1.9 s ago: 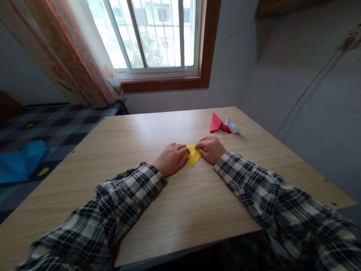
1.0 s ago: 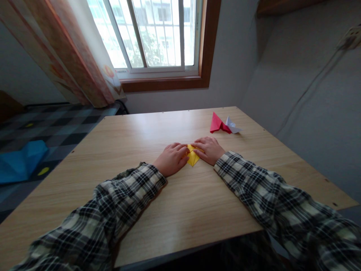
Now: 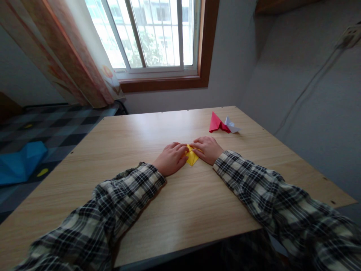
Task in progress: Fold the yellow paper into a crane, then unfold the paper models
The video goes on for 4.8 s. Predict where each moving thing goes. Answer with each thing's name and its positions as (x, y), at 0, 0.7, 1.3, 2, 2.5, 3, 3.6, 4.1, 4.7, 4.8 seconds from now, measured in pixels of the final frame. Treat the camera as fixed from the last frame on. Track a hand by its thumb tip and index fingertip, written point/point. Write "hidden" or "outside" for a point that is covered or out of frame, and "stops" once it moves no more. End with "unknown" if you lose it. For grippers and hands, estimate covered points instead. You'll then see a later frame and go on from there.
left hand: (187, 157)/(189, 154) (187, 157)/(189, 153) (187, 157)/(188, 153) (188, 156)/(191, 147) stops

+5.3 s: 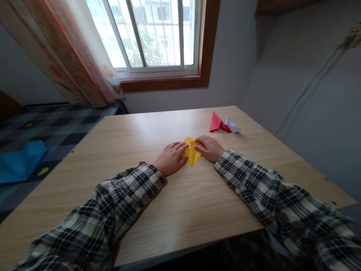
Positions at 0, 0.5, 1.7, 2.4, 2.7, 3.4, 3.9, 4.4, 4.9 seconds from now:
left hand: (187, 157)/(189, 147) (187, 157)/(188, 144) (187, 157)/(187, 156) (181, 149)/(180, 150) (182, 149)/(181, 150) (183, 148)/(183, 146) (179, 147)/(179, 145) (178, 147)/(178, 148) (176, 148)/(179, 144)
right hand: (195, 146)/(194, 142) (196, 142)/(197, 146) (202, 143)/(200, 144) (203, 145)/(197, 140) (202, 145)/(197, 141) (200, 141)/(198, 144) (198, 143)/(196, 145) stops

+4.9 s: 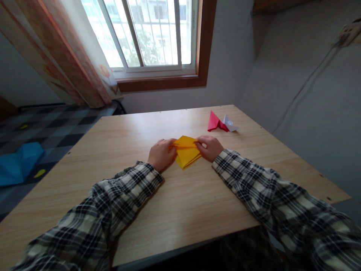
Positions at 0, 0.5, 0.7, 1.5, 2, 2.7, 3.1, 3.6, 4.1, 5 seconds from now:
left hand: (174, 147)/(177, 143) (174, 144)/(177, 138) (174, 144)/(177, 139) (178, 146)/(181, 144) (179, 147)/(182, 147) (179, 150)/(181, 147) (179, 150)/(181, 150) (177, 149)/(178, 147) (176, 148)/(181, 145) (177, 149)/(184, 144)

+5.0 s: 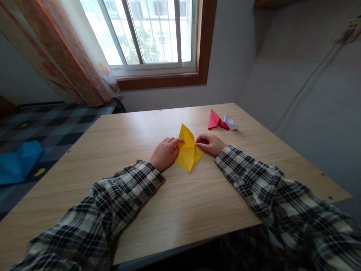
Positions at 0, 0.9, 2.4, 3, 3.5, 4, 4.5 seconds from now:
yellow origami paper: (188, 149) (187, 150) (190, 157) (190, 158) stops
left hand: (177, 148)/(184, 143) (178, 148)/(184, 144) (184, 152)/(192, 152) (185, 152)/(192, 153) stops
right hand: (196, 145)/(196, 145) (196, 148)/(193, 146) (194, 147)/(190, 147) (197, 145)/(191, 141) (196, 147)/(187, 139) (198, 143)/(192, 130) (198, 143)/(194, 130)

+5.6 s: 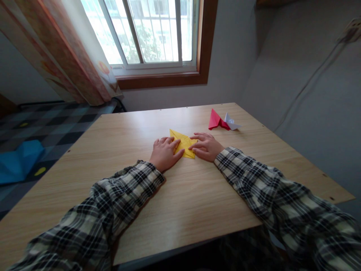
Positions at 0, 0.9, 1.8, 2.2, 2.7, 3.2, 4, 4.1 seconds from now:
left hand: (184, 150)/(181, 142) (185, 151)/(180, 141) (187, 154)/(185, 143) (187, 154)/(189, 148) (184, 151)/(190, 153) (190, 156)/(187, 152) (185, 148)/(183, 152) (186, 148)/(183, 152)
right hand: (193, 150)/(190, 150) (194, 146)/(190, 147) (196, 146)/(192, 140) (196, 145)/(192, 140) (198, 144)/(193, 138) (200, 143)/(194, 142) stops

